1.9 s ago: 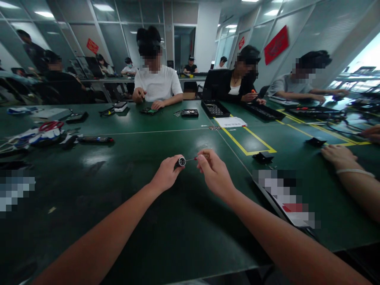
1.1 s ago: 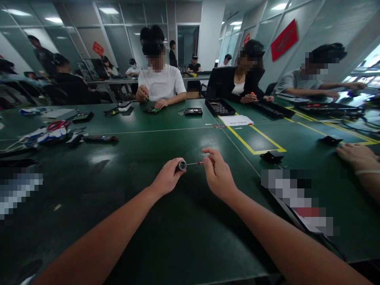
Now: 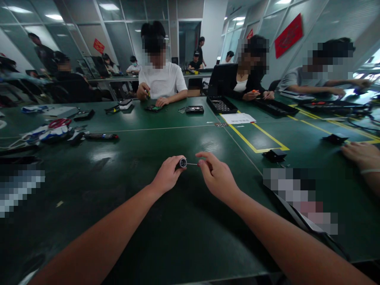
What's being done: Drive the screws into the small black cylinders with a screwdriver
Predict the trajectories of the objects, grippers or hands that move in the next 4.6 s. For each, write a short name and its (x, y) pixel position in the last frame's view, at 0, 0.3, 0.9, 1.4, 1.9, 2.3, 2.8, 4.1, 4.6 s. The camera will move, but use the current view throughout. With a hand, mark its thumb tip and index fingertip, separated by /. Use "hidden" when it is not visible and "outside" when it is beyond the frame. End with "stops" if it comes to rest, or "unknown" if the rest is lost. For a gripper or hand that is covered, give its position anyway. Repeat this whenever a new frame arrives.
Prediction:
small red-handled screwdriver: (198, 164) (199, 164) (199, 158) (206, 156) (203, 159) (203, 159) (201, 160) (205, 157) (207, 156)
right hand: (200, 162)/(195, 156) (202, 161)/(198, 155) (201, 155)/(200, 156) (212, 148)/(209, 153) (207, 153)/(205, 156) (206, 155)/(205, 158) (204, 157)/(203, 159) (208, 154)/(207, 157) (210, 152)/(209, 154)

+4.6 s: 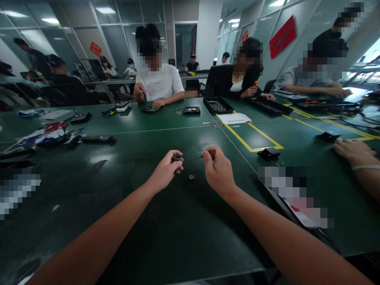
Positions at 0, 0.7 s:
small round metal insert: (191, 177) (183, 173)
left hand: (181, 161)/(183, 155) (187, 177)/(187, 177)

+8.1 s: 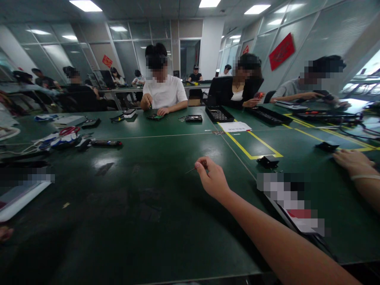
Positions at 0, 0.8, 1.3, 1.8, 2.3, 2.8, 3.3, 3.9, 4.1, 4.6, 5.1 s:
small red-handled screwdriver: (196, 168) (196, 165) (200, 164) (200, 163) (202, 162) (200, 162) (199, 165) (199, 166) (200, 166) (199, 167) (198, 164)
small black cylinder: hidden hidden (174, 161) (183, 167) stops
right hand: (197, 163)/(195, 166) (197, 164)/(195, 162) (198, 160)/(201, 167) (203, 156)/(202, 160) (206, 156)/(206, 159) (203, 160)/(202, 159) (203, 161)/(198, 158) (203, 162)/(198, 160) (203, 160)/(198, 160) (203, 161)/(200, 161) (201, 159)/(199, 163)

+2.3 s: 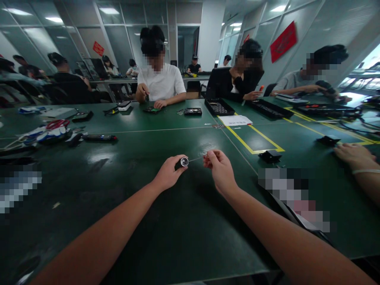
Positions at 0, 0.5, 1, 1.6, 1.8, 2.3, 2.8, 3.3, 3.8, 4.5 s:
right hand: (208, 150)/(207, 154) (204, 154)/(203, 154) (205, 156)/(199, 153) (204, 157)/(198, 154) (205, 155)/(199, 154) (204, 156)/(200, 156) (202, 154)/(200, 158) (204, 156)/(201, 159) (205, 155)/(200, 160) (205, 154)/(202, 156)

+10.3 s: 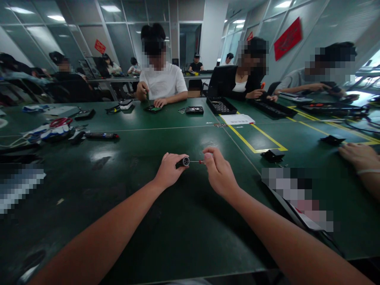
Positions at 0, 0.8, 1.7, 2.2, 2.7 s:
small red-handled screwdriver: (201, 162) (208, 155) (207, 156) (208, 156) (209, 154)
small black cylinder: (184, 162) (185, 162) (185, 162) (184, 162) (170, 152)
left hand: (187, 165)/(189, 158) (187, 165)/(189, 157) (187, 165)/(189, 156) (187, 166)/(188, 157) (176, 152)/(176, 149)
right hand: (205, 156)/(202, 153) (213, 146)/(211, 152) (212, 149)/(209, 153) (214, 148)/(212, 152) (216, 147)/(213, 151)

